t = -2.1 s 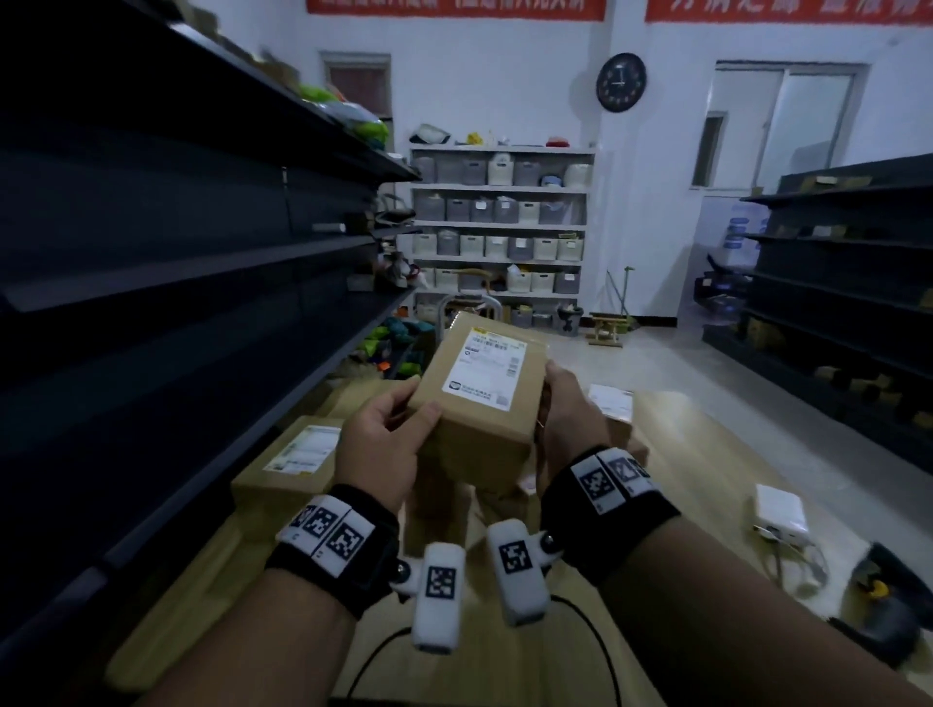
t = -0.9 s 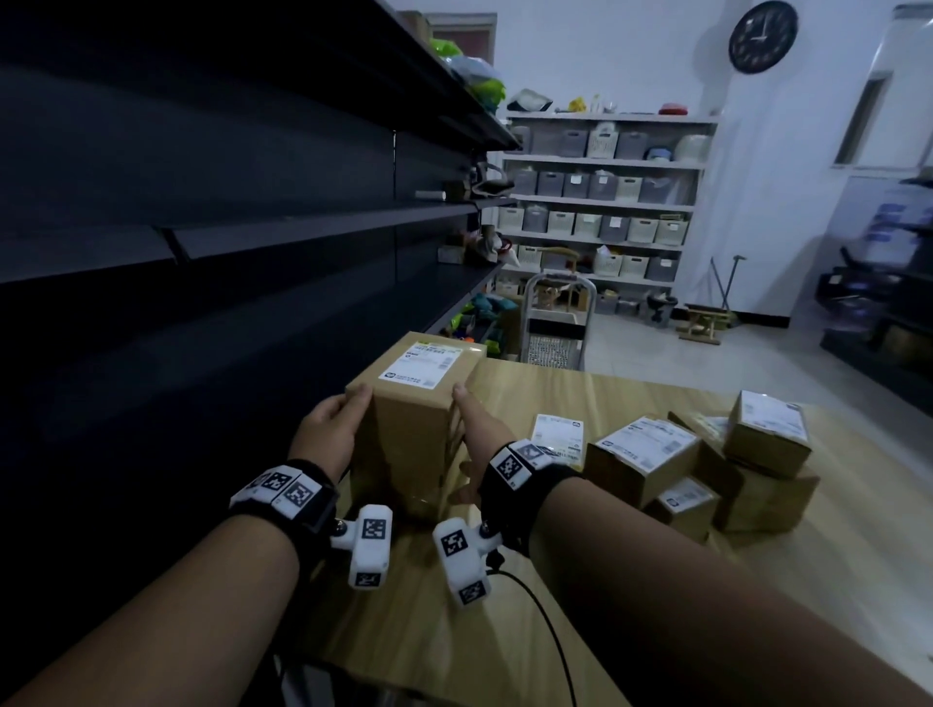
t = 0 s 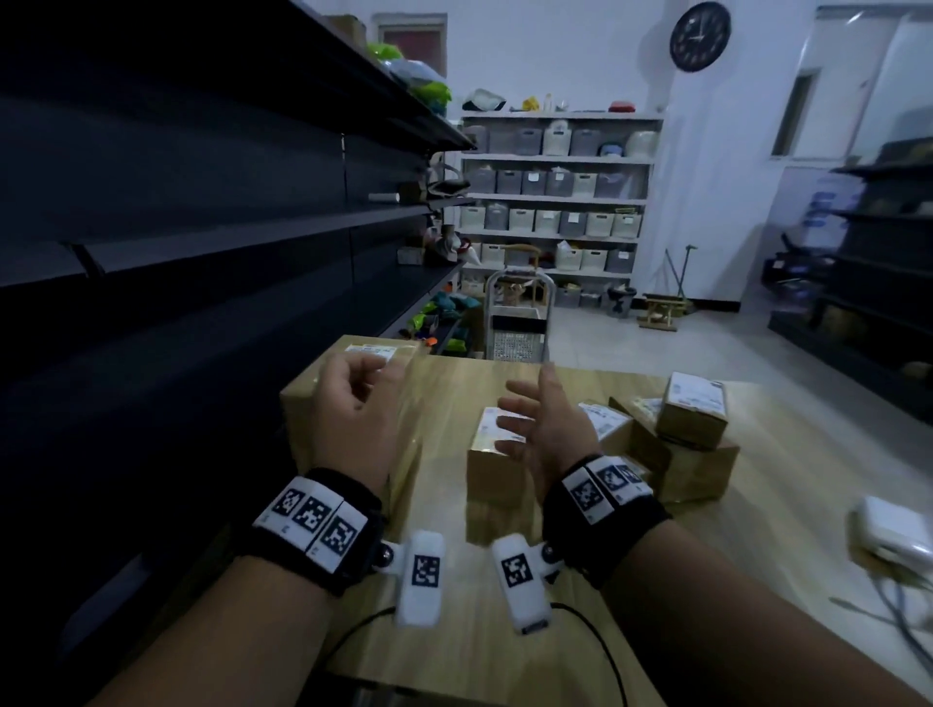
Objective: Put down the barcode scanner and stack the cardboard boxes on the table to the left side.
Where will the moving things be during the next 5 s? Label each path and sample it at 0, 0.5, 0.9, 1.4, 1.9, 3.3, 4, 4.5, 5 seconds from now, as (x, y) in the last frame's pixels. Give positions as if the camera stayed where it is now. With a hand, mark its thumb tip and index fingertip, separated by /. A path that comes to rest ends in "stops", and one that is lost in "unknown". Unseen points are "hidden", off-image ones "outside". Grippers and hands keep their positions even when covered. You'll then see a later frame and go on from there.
small cardboard box with white label: (497, 453) (497, 453) (497, 453) (509, 441) (496, 437) (431, 497) stops
small flat cardboard box with white label: (608, 487) (608, 487) (608, 487) (608, 487) (608, 487) (453, 428) (441, 441) stops
medium cardboard box with white label: (605, 429) (605, 429) (582, 435) (578, 428) (585, 429) (593, 475) (593, 475) (593, 475) (600, 481)
left hand: (389, 360)/(380, 363) (547, 420)/(523, 408) (548, 439)/(539, 420) (514, 440)/(503, 422) (514, 464)/(509, 454) (345, 476)/(347, 479) (316, 497)/(345, 515) (503, 473)/(511, 488) (579, 434)/(600, 477)
right hand: (542, 364)/(501, 390) (660, 413)/(633, 434) (621, 416)/(593, 434) (604, 429)/(615, 426) (605, 434)/(614, 433) (467, 409)/(475, 425) (471, 420)/(484, 422) (658, 432)/(640, 442) (645, 467)/(631, 488)

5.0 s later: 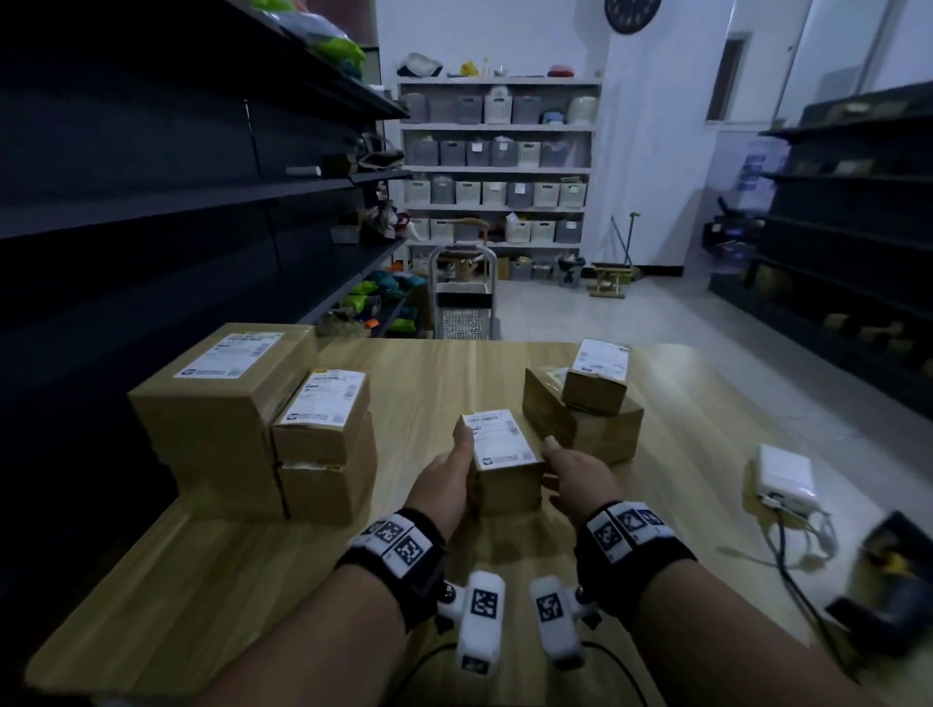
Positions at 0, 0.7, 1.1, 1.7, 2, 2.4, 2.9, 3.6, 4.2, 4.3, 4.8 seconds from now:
medium cardboard box with white label: (500, 458) (361, 338) (316, 368) (345, 371) (352, 371) (331, 364) stops
wide taped cardboard box: (582, 424) (582, 424) (582, 424) (582, 424) (582, 424) (582, 424) (569, 423) (556, 427) (460, 469) (444, 474) (422, 489)
small narrow cardboard box with white label: (596, 375) (596, 375) (596, 375) (596, 375) (596, 375) (596, 375) (595, 374) (590, 374) (478, 409) (460, 414) (396, 424)
left hand: (465, 412)/(497, 453) (333, 307)/(338, 313) (287, 355)/(295, 351) (328, 344)/(334, 326) (345, 356)/(356, 351) (325, 346)/(320, 351) (326, 351)/(320, 354) (312, 364)/(319, 352) (309, 373)/(320, 354) stops
right hand: (547, 439)/(533, 461) (410, 333)/(399, 328) (348, 358)/(346, 360) (391, 367)/(383, 372) (402, 368)/(389, 372) (496, 358)/(486, 367) (570, 379)/(642, 356) (558, 426)/(634, 377) (450, 479)/(523, 420) (431, 484)/(506, 428) (428, 493)/(453, 437)

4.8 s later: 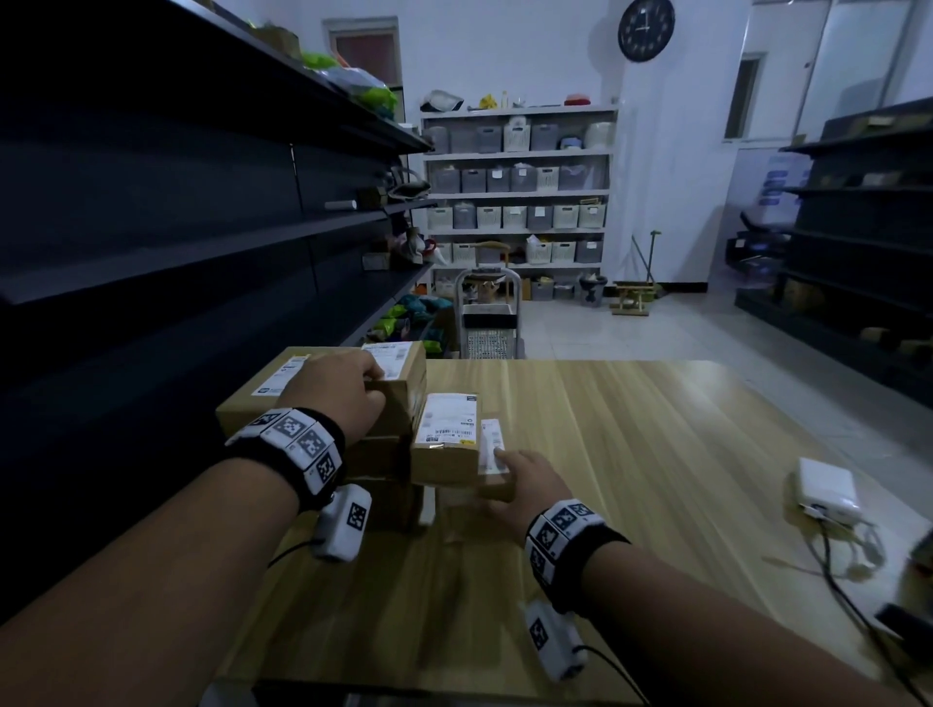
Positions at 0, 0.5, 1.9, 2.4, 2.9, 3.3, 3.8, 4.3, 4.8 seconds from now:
medium cardboard box with white label: (392, 385) (393, 385) (432, 421) (446, 426) stops
wide taped cardboard box: (469, 500) (455, 506) (450, 501) stops
small narrow cardboard box with white label: (446, 437) (446, 440) (540, 391) (412, 364) (370, 392) (382, 389) stops
left hand: (374, 388)/(380, 371) (381, 391)/(383, 374) (494, 432)/(455, 414) (300, 375)/(305, 362) (302, 414)/(314, 402) (311, 399)/(317, 381) (426, 352)/(421, 338) (710, 466)/(694, 455) (882, 567)/(883, 570)
right hand: (479, 502)/(499, 449) (445, 498)/(494, 413) (538, 422)/(557, 381) (407, 376)/(422, 337) (363, 413)/(380, 378) (412, 344)/(435, 335) (518, 334)/(532, 330) (813, 424)/(803, 434) outside

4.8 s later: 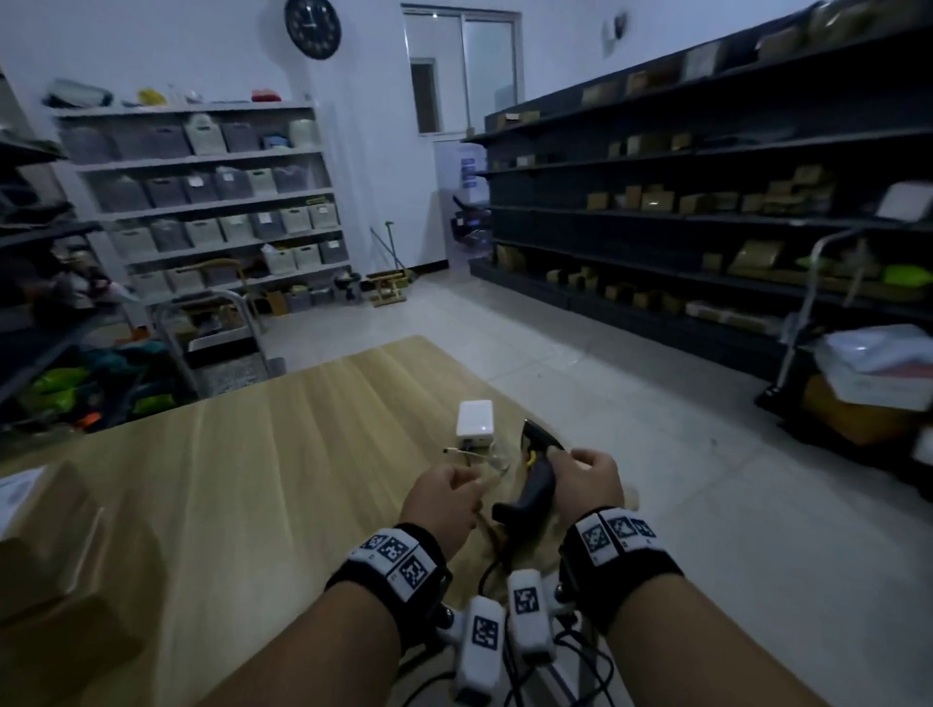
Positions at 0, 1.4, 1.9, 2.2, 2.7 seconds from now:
black barcode scanner with yellow trigger: (534, 475) (383, 455) (328, 495) stops
left hand: (477, 482)/(481, 482) (388, 505)/(374, 478) (342, 527)/(323, 516) (340, 532)/(316, 515) (329, 510)/(310, 515)
right hand: (553, 449)/(569, 457) (408, 466)/(389, 467) (341, 429)/(336, 476) (350, 450)/(342, 490) (359, 448)/(346, 491)

